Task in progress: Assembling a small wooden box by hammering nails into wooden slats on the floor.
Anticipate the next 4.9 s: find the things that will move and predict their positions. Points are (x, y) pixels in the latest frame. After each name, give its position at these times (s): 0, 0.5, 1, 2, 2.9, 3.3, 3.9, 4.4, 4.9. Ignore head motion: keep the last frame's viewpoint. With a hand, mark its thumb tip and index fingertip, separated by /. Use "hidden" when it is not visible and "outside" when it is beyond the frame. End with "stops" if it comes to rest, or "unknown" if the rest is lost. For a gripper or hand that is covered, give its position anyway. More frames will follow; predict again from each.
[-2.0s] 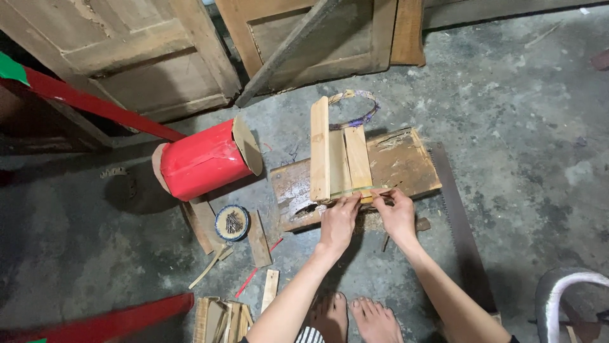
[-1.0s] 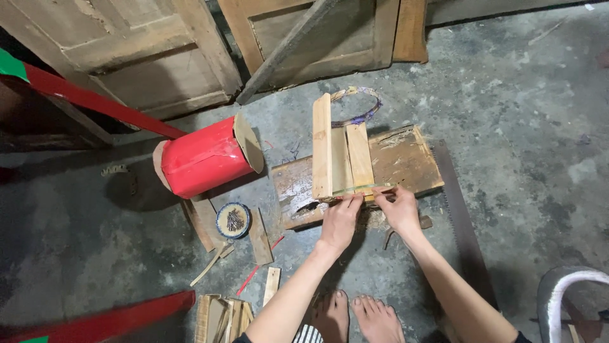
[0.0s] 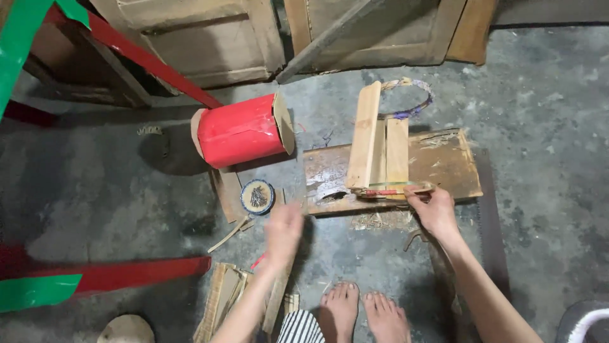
left hand: (297, 214)/(300, 210) (266, 202)/(256, 197) (255, 198)/(254, 195) (252, 194)/(253, 194) (257, 202)/(264, 196) (257, 202)/(263, 198) (260, 201)/(264, 200) (268, 200)/(264, 201) (255, 198)/(254, 197)

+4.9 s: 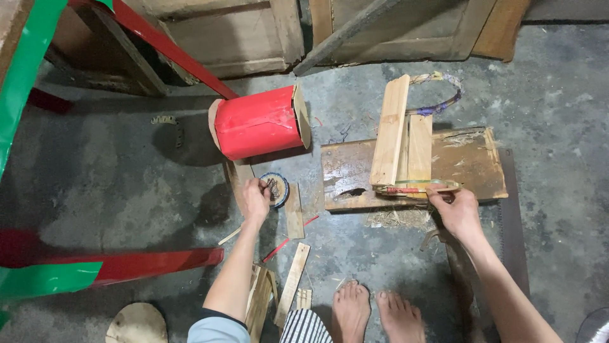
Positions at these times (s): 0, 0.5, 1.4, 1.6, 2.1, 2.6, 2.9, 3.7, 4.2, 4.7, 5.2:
small metal nail: hidden hidden hidden hidden (267, 185) (270, 184) (269, 186) (268, 189) (410, 206) (416, 193) (416, 191)
left hand: (266, 190)/(266, 189) (273, 195)/(274, 193) (276, 191)/(276, 194) (276, 192)/(278, 192) (266, 187)/(265, 181) (261, 186)/(263, 180) (261, 186)/(262, 181) (268, 188)/(268, 187) (405, 211)/(409, 210) (414, 193)/(419, 194) (413, 192)/(418, 192)

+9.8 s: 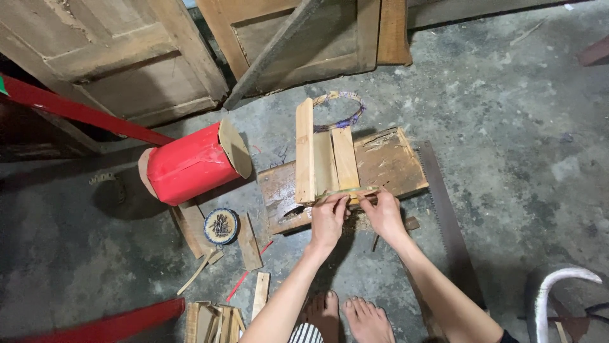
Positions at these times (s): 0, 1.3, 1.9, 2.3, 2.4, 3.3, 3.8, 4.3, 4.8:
right hand: (360, 200)/(361, 197) (360, 200)/(364, 199) (360, 201)/(364, 199) (359, 202)/(363, 200) (359, 201)/(363, 198) (360, 201)/(363, 199) (365, 208)/(367, 197) (408, 278)/(425, 263) (407, 291)/(417, 278)

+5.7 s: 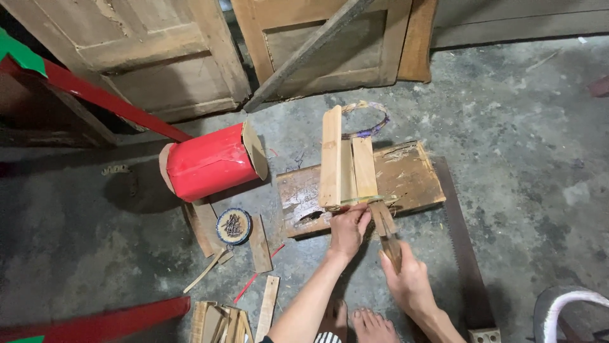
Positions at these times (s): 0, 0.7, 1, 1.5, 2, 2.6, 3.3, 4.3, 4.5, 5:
wooden slat box frame with hoops: (350, 161) (349, 161) (350, 161) (350, 160) (348, 163) (347, 165) (352, 160) (362, 175) stops
claw hammer with wooden handle: (388, 238) (393, 240) (393, 242) (397, 247) (412, 269) (421, 278) stops
left hand: (367, 214)/(367, 211) (367, 213)/(366, 210) (367, 212)/(365, 210) (367, 214)/(367, 208) (366, 211)/(364, 208) (368, 212)/(368, 212) (368, 213)/(369, 213) (337, 212)/(338, 212) (336, 211)/(337, 212) (335, 203)/(331, 204)
right hand: (384, 261)/(390, 249) (386, 263)/(393, 254) (385, 262)/(393, 250) (391, 273)/(397, 265) (411, 294)/(425, 279) (417, 182)/(418, 168) (386, 120)/(385, 110) (421, 153)/(424, 147) (425, 158)/(429, 151) (423, 164)/(430, 151)

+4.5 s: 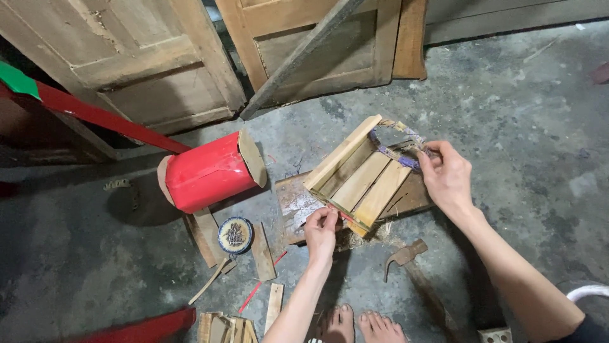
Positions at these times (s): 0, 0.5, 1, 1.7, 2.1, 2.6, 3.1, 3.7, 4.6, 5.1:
left hand: (336, 212)/(336, 214) (334, 205)/(330, 206) (336, 207)/(334, 208) (335, 207)/(335, 209) (324, 197)/(324, 199) (325, 194)/(324, 194) (327, 200)/(325, 200) (329, 220)/(329, 216) (330, 218)/(331, 220) (327, 220)/(326, 219)
right hand: (421, 156)/(425, 148) (420, 162)/(426, 148) (419, 166)/(420, 155) (369, 230)/(367, 234) (347, 226)/(346, 236) (353, 233)/(350, 211) (358, 236)/(355, 223) (356, 234)/(355, 219) (357, 229)/(352, 225) (357, 229)/(353, 227)

